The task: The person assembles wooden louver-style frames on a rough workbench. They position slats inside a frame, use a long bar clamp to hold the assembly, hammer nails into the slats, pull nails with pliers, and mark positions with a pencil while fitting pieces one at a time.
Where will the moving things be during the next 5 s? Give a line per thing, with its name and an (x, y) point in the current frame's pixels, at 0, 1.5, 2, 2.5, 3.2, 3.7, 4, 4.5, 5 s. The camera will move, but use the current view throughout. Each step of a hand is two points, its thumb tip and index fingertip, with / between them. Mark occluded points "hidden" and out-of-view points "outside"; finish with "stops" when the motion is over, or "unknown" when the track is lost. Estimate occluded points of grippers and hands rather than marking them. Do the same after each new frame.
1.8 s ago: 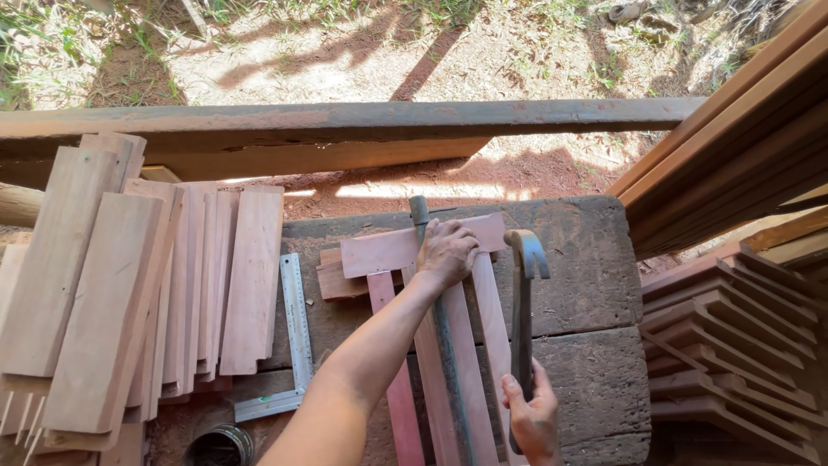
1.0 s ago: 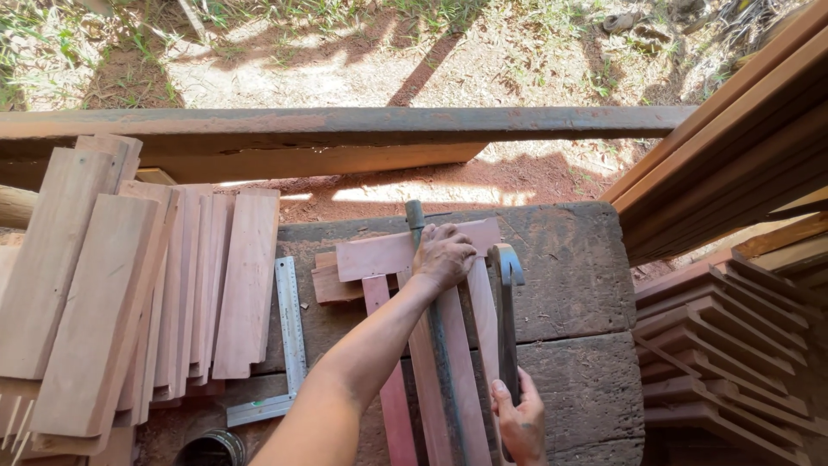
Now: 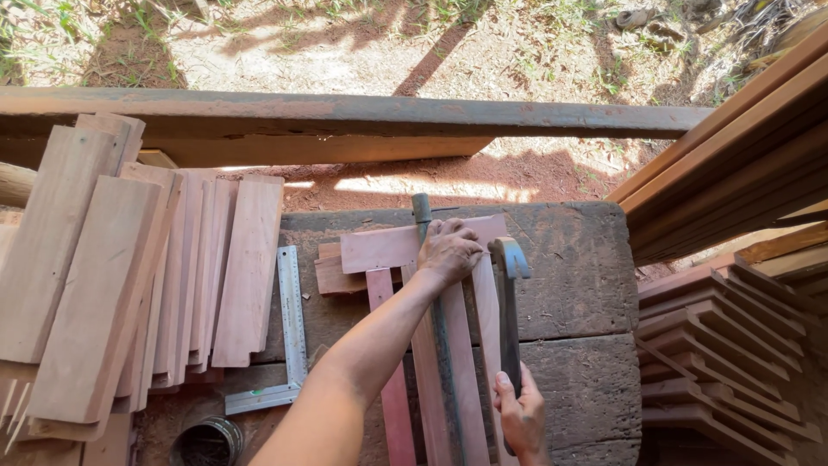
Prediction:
claw hammer: (508, 317) hidden hidden hidden (485, 302) (503, 310) (483, 299) (505, 305) (489, 316)
wooden slatted frame: (439, 347) (443, 350) (440, 360) (430, 362) (438, 372) stops
long metal bar clamp: (445, 362) (450, 371) (444, 380) (441, 382) (446, 398) stops
left hand: (482, 255)/(480, 255) (463, 231)/(467, 213) (457, 242)/(436, 220) (446, 243)/(426, 227) stops

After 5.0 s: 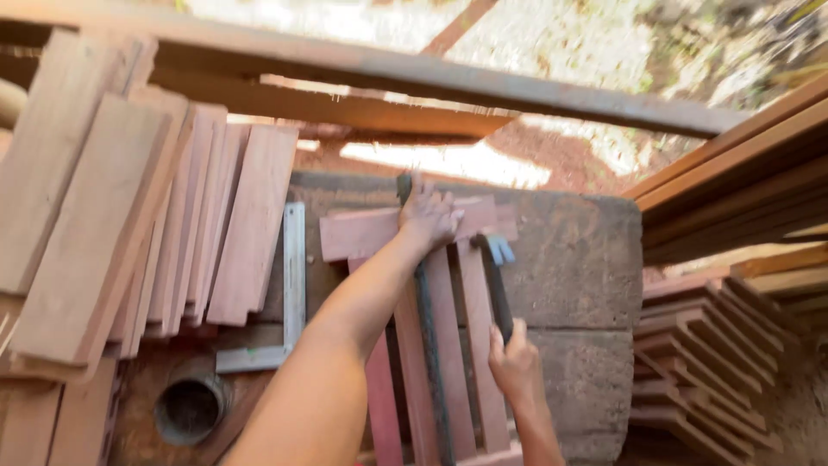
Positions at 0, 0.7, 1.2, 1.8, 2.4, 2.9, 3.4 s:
claw hammer: (498, 295) (572, 412) stops
left hand: (461, 213)/(445, 197) (460, 194)/(452, 193) outside (134, 450)/(127, 456) outside outside (184, 434)/(182, 427)

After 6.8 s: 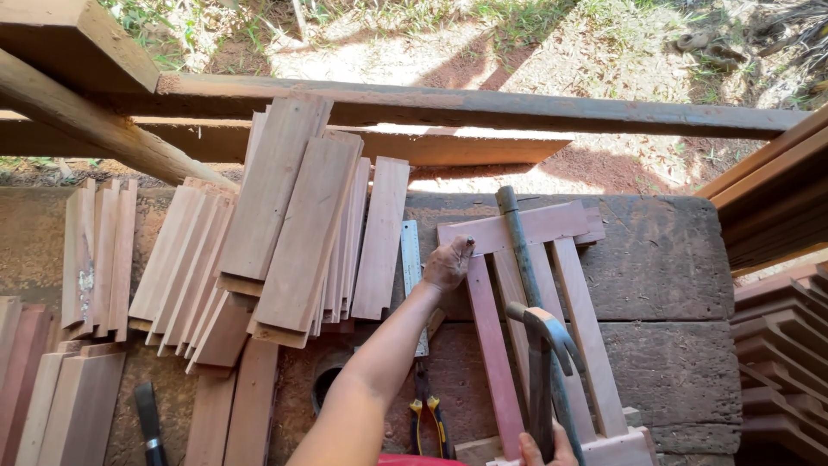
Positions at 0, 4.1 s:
claw hammer: (541, 382) (584, 324)
left hand: (472, 246)/(468, 242) (503, 245)/(506, 241)
right hand: (522, 430)/(535, 410) (560, 370)/(567, 363)

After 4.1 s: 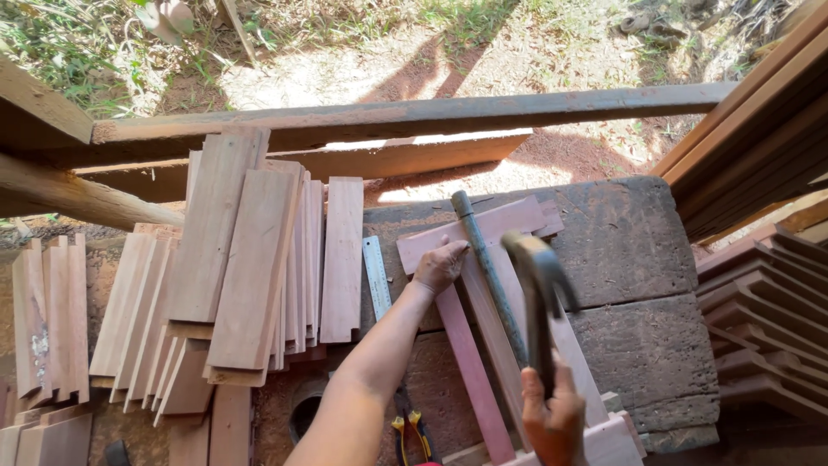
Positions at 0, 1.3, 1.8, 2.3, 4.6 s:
left hand: (465, 251)/(468, 247) (493, 233)/(490, 229) (492, 234)/(488, 230) (495, 238)/(492, 234) (523, 226)/(519, 224)

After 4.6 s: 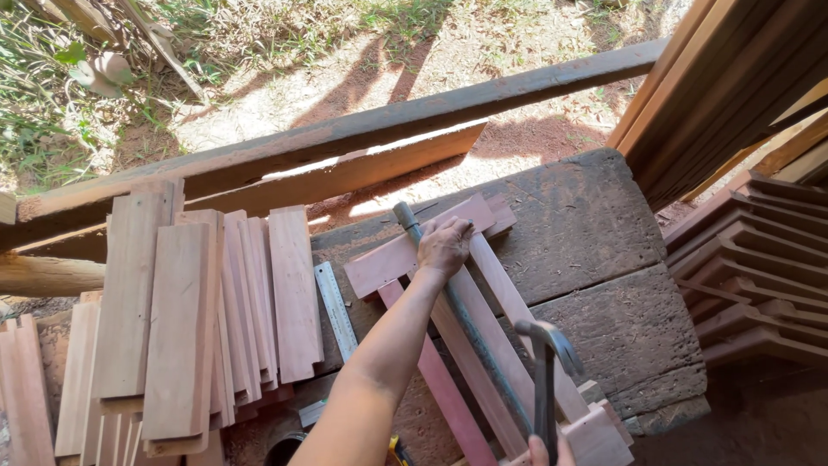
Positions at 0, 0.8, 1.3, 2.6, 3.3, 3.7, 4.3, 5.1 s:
claw hammer: hidden (510, 276) (529, 312) outside outside outside outside outside
left hand: (471, 230)/(469, 228) (470, 232)/(469, 228) (463, 223)/(462, 219) outside outside outside outside outside/(485, 461)

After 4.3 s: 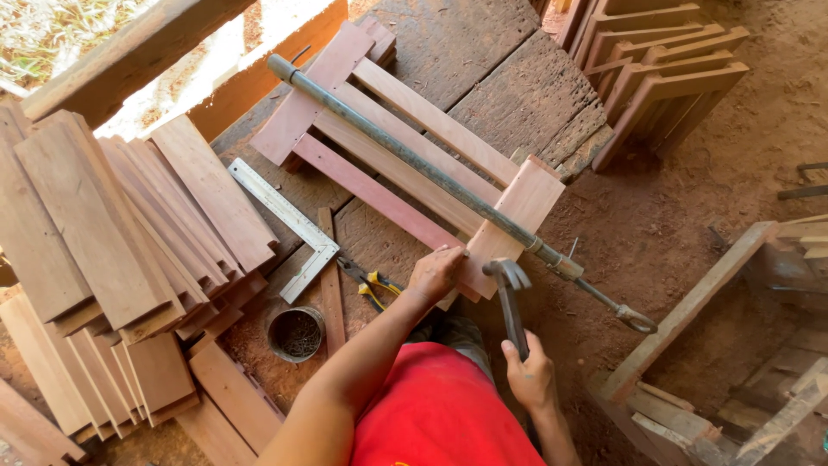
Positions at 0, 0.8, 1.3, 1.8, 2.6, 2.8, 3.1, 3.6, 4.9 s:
claw hammer: (512, 317) (528, 308) (513, 324) (515, 326) (517, 310) (544, 278) (511, 271) (521, 316) (525, 292)
left hand: (457, 265)/(465, 254) (449, 252)/(452, 240) (474, 231)/(476, 226) (480, 226)/(478, 225) (475, 231)/(480, 223) (476, 234)/(480, 224) (470, 237)/(477, 226) (473, 200)/(474, 196) (497, 202)/(499, 201)
right hand: (506, 343)/(518, 330) (519, 339)/(530, 321) (507, 353)/(505, 347) (509, 355)/(507, 351) (513, 342)/(518, 327) (533, 316)/(552, 294) (514, 303)/(531, 281) (516, 344)/(521, 332) (525, 327)/(535, 310)

